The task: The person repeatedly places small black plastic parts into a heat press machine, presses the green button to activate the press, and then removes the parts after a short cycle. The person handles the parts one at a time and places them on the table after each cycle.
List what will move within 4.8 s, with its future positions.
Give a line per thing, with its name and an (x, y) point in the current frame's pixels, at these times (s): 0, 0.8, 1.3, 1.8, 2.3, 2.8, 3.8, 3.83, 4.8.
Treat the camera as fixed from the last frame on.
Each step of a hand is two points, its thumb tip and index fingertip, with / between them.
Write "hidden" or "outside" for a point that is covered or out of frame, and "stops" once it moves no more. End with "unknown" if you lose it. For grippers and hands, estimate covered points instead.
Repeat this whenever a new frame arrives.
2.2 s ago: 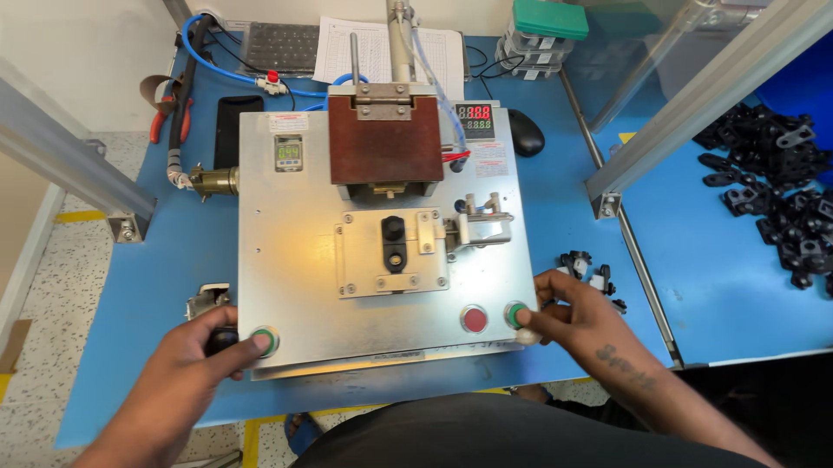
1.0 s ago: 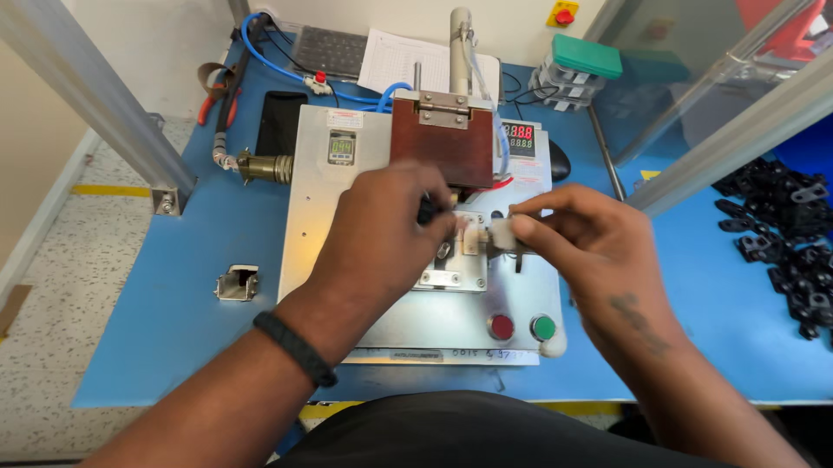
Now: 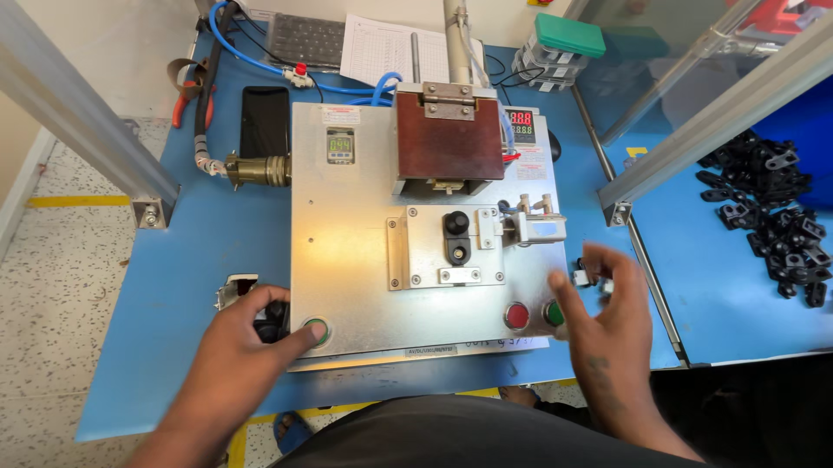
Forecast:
bunch of black plastic parts: (272, 322) (248, 324) (213, 326) (246, 318) (279, 322) (264, 324) (351, 246) (363, 241) (266, 322)
black plastic part with white clip: hidden hidden hidden hidden hidden hidden (604, 313) (605, 312) (462, 236)
left hand: (325, 324)/(306, 318) (267, 313)/(270, 294) (239, 315)/(236, 303) (277, 322)/(286, 307) (328, 333)/(315, 326) (317, 332)/(296, 328) (397, 254)/(376, 243) (409, 250)/(387, 233) (315, 316)/(301, 308)
right hand: (551, 281)/(580, 255) (546, 253)/(563, 204) (464, 222)/(469, 215) (465, 222)/(476, 219) (487, 229)/(500, 222) (553, 312)/(554, 312) (618, 310)/(617, 306) (618, 308)/(618, 304) (455, 235)/(454, 206)

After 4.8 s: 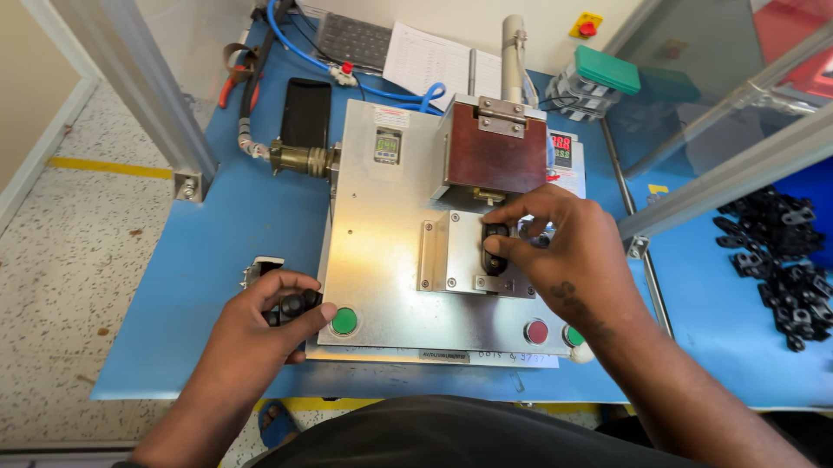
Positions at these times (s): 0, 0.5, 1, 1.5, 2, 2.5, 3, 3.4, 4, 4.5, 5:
bunch of black plastic parts: (290, 307) (297, 306) (282, 308) (264, 319) (257, 299) (292, 307) (293, 310) (277, 309) (257, 309) (447, 229) (393, 169)
black plastic part with white clip: (495, 248) (486, 249) (486, 249) (490, 247) (495, 248) (496, 250) (493, 249) (493, 249) (493, 249) (492, 249) (434, 200)
black plastic part with white clip: hidden hidden hidden hidden hidden hidden hidden hidden hidden (621, 294) (510, 254)
left hand: (338, 307)/(324, 297) (348, 318)/(327, 309) (326, 311)/(310, 307) (276, 304)/(280, 287) (282, 283)/(288, 271) (341, 312)/(327, 313) (350, 320)/(325, 318) (333, 322)/(305, 323) (308, 314)/(279, 310) (487, 247)/(470, 212) (434, 191)/(414, 174)
right hand: (489, 246)/(491, 219) (568, 329)/(578, 321) (568, 318)/(577, 303) (499, 232)/(491, 217) (499, 231)/(501, 222) (496, 235)/(503, 227) (567, 322)/(590, 312) (557, 331)/(559, 332) (562, 330)/(562, 318) (631, 307)/(630, 291) (526, 248)/(533, 233)

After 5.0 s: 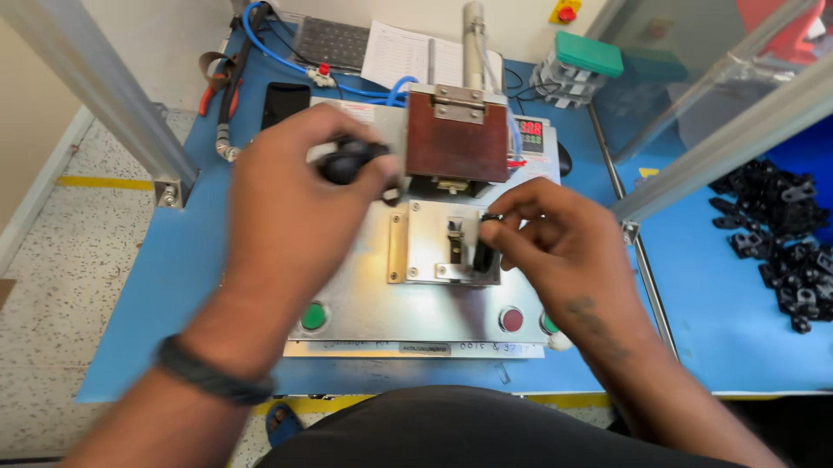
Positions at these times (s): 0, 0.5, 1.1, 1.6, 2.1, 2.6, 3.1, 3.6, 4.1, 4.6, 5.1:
bunch of black plastic parts: (346, 161) (265, 298) (259, 299) (208, 301) hidden hidden hidden hidden hidden hidden hidden
black plastic part with white clip: (485, 243) (472, 241) (452, 239) (452, 239) (470, 232) (482, 234) (476, 237) (455, 236) stops
black plastic part with white clip: hidden hidden (587, 288) (587, 288) (587, 288) (587, 288) (587, 288) (587, 288) (587, 288) (588, 288) (613, 246)
left hand: (390, 181)/(369, 165) (314, 301)/(296, 287) (321, 312)/(285, 293) (254, 298)/(238, 291) unknown
right hand: (489, 234)/(498, 219) (449, 228)/(464, 215) (546, 322)/(549, 322) (559, 272)/(571, 253) (463, 218)/(467, 206) (477, 218)/(485, 214) (474, 220)/(487, 217) (559, 310)/(578, 295) (539, 320)/(539, 320) (573, 302)/(584, 291) (610, 265)/(612, 242)

